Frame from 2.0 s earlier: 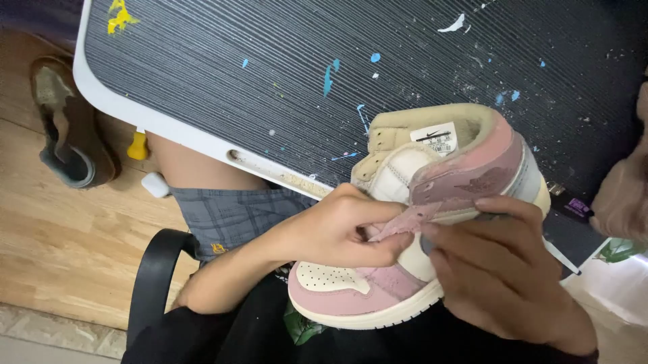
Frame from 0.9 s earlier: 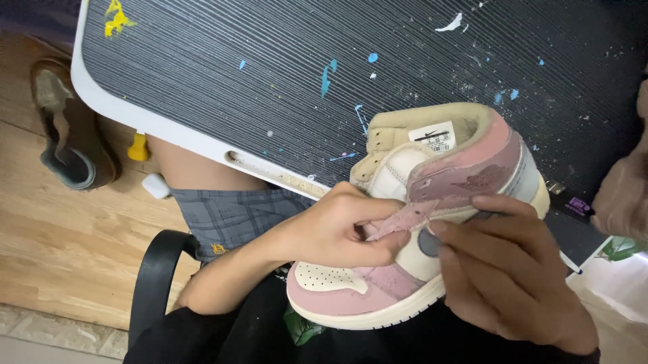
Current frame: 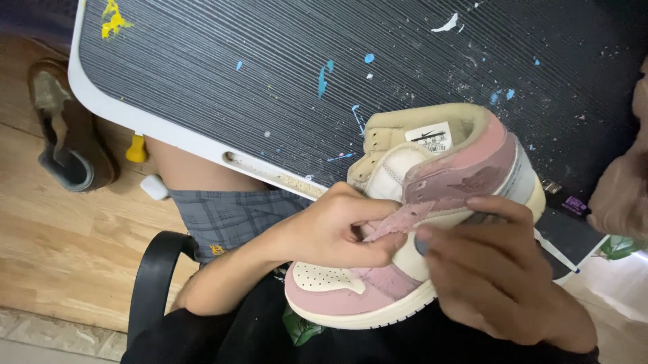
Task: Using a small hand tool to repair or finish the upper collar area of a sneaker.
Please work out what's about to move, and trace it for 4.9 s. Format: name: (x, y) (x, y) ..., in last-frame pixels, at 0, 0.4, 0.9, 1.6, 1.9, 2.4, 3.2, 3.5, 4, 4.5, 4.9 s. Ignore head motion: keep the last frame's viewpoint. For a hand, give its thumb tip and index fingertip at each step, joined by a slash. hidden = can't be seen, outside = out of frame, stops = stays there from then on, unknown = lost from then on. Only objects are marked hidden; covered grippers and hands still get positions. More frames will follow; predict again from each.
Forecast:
pink and cream high-top sneaker: (420, 212) (421, 212) (420, 213) (434, 225) (437, 228) (438, 230) (434, 225) (429, 221) (428, 218) stops
thin metal hand tool: hidden (416, 231) (499, 274) (512, 270) (509, 270) (513, 272) (491, 267) (490, 253) (480, 247) (475, 262) (471, 267)
left hand: (404, 237)/(371, 241) (405, 237)/(365, 241) (427, 249)/(443, 203) (362, 197)/(386, 177) (433, 239)/(372, 245) (445, 207)/(391, 229) (431, 253)/(437, 235) (426, 261)/(447, 219) (428, 244)/(435, 230) (425, 238)/(423, 234) (425, 239)/(420, 234)
right hand: (438, 273)/(434, 260) (429, 264)/(429, 259) (481, 237)/(475, 258) (492, 237)/(488, 243) (488, 237)/(487, 244) (494, 242)/(488, 243) (463, 250)/(463, 245) (471, 236)/(488, 216) (449, 256)/(456, 249) (447, 250)/(475, 259) (449, 250)/(465, 258)

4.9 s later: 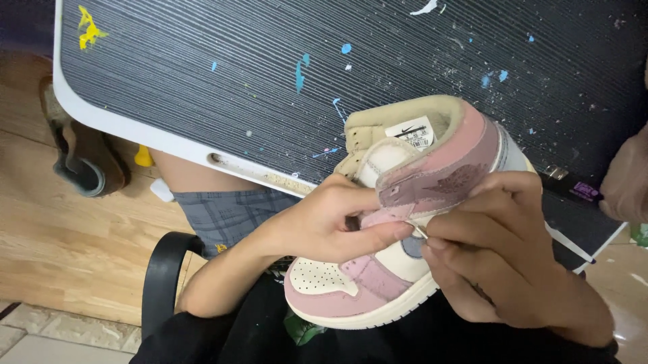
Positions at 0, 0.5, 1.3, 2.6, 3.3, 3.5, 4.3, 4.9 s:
thin metal hand tool: (452, 261) (448, 253) (451, 250) (450, 239) (451, 245) (446, 247) (447, 241) (444, 249)
left hand: (405, 234)/(402, 228) (404, 232)/(399, 229) (404, 231)/(392, 230) (404, 231)/(383, 233) (404, 231)/(387, 232) (405, 229)/(385, 232) (403, 230)/(386, 232) (403, 230)/(391, 232)

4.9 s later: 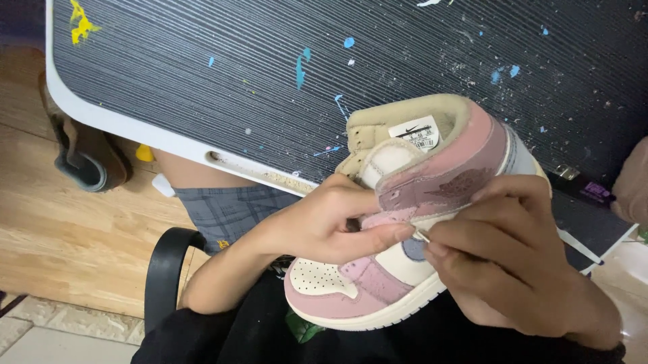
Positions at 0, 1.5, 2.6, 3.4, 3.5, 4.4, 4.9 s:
left hand: (406, 234)/(394, 235) (405, 233)/(398, 232) (405, 234)/(395, 234) (405, 233)/(400, 233) (404, 233)/(402, 232) (403, 234)/(404, 228) (405, 238)/(409, 225)

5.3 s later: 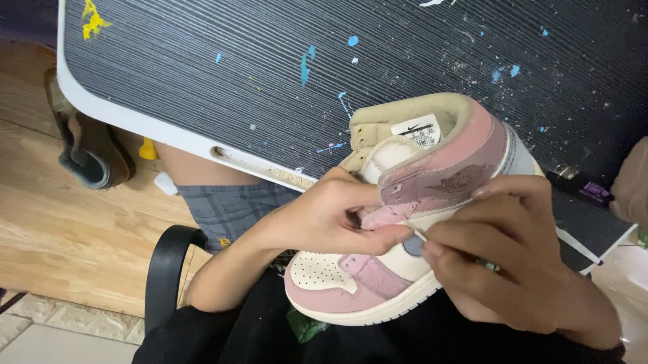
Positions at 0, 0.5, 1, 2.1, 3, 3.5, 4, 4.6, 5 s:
left hand: (407, 234)/(416, 217) (408, 235)/(414, 222) (407, 235)/(405, 226) (407, 237)/(416, 220) (405, 235)/(404, 227) (405, 235)/(381, 232) (403, 237)/(379, 235) (403, 236)/(389, 235) (405, 236)/(392, 231)
right hand: (433, 246)/(442, 257) (433, 245)/(445, 259) (436, 244)/(448, 259) (432, 244)/(446, 261) (435, 239)/(458, 259) (433, 240)/(454, 254) (434, 239)/(458, 252) (436, 242)/(461, 254) (433, 243)/(450, 253)

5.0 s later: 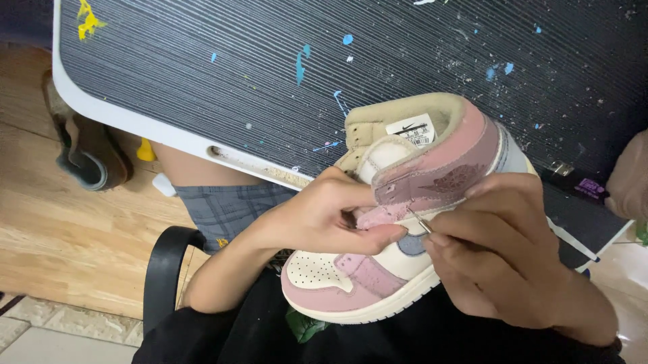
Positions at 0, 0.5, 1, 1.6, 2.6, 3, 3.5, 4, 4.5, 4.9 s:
thin metal hand tool: (449, 248) (449, 248) (448, 245) (448, 250) (457, 266) (453, 272) (444, 271) (440, 267) (446, 267) (452, 272)
left hand: (401, 234)/(389, 229) (402, 233)/(364, 230) (400, 233)/(376, 233) (400, 234)/(403, 222) (400, 235)/(388, 229) (400, 235)/(388, 232) (399, 235)/(385, 230) (398, 235)/(410, 220) (399, 236)/(412, 220) (400, 234)/(401, 226)
right hand: (429, 240)/(447, 249) (434, 242)/(457, 258) (429, 231)/(453, 248) (431, 241)/(452, 257) (424, 245)/(446, 248) (424, 246)/(448, 255) (421, 251)/(432, 259) (416, 247)/(434, 259) (420, 247)/(440, 252) (425, 250)/(439, 255)

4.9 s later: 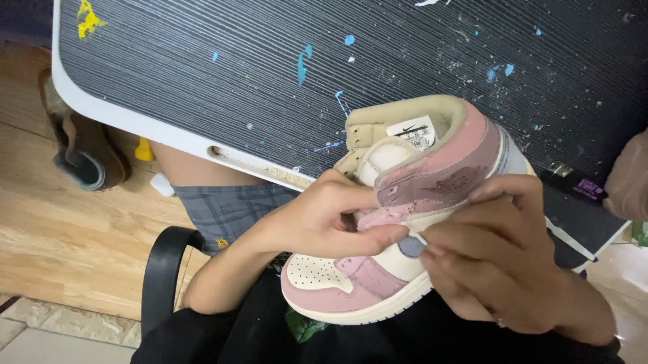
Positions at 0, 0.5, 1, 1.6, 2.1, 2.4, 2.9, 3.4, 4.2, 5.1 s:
thin metal hand tool: (454, 272) (496, 260) (493, 262) (489, 263) (460, 283) (450, 273) (469, 271) (483, 268) (450, 276) (475, 280)
left hand: (402, 234)/(403, 226) (404, 216)/(389, 229) (403, 222)/(381, 237) (381, 227)/(370, 247) (399, 236)/(397, 229) (385, 231)/(377, 234) (400, 239)/(402, 229) (387, 226)/(382, 239) (385, 229)/(379, 234) (384, 233)/(390, 237)
right hand: (427, 250)/(442, 255) (475, 218)/(465, 260) (469, 240)/(458, 251) (462, 238)/(460, 253) (428, 268)/(437, 269) (422, 252)/(438, 259) (446, 261)/(448, 263) (457, 249)/(470, 252) (419, 256)/(435, 259) (438, 259)/(453, 262)

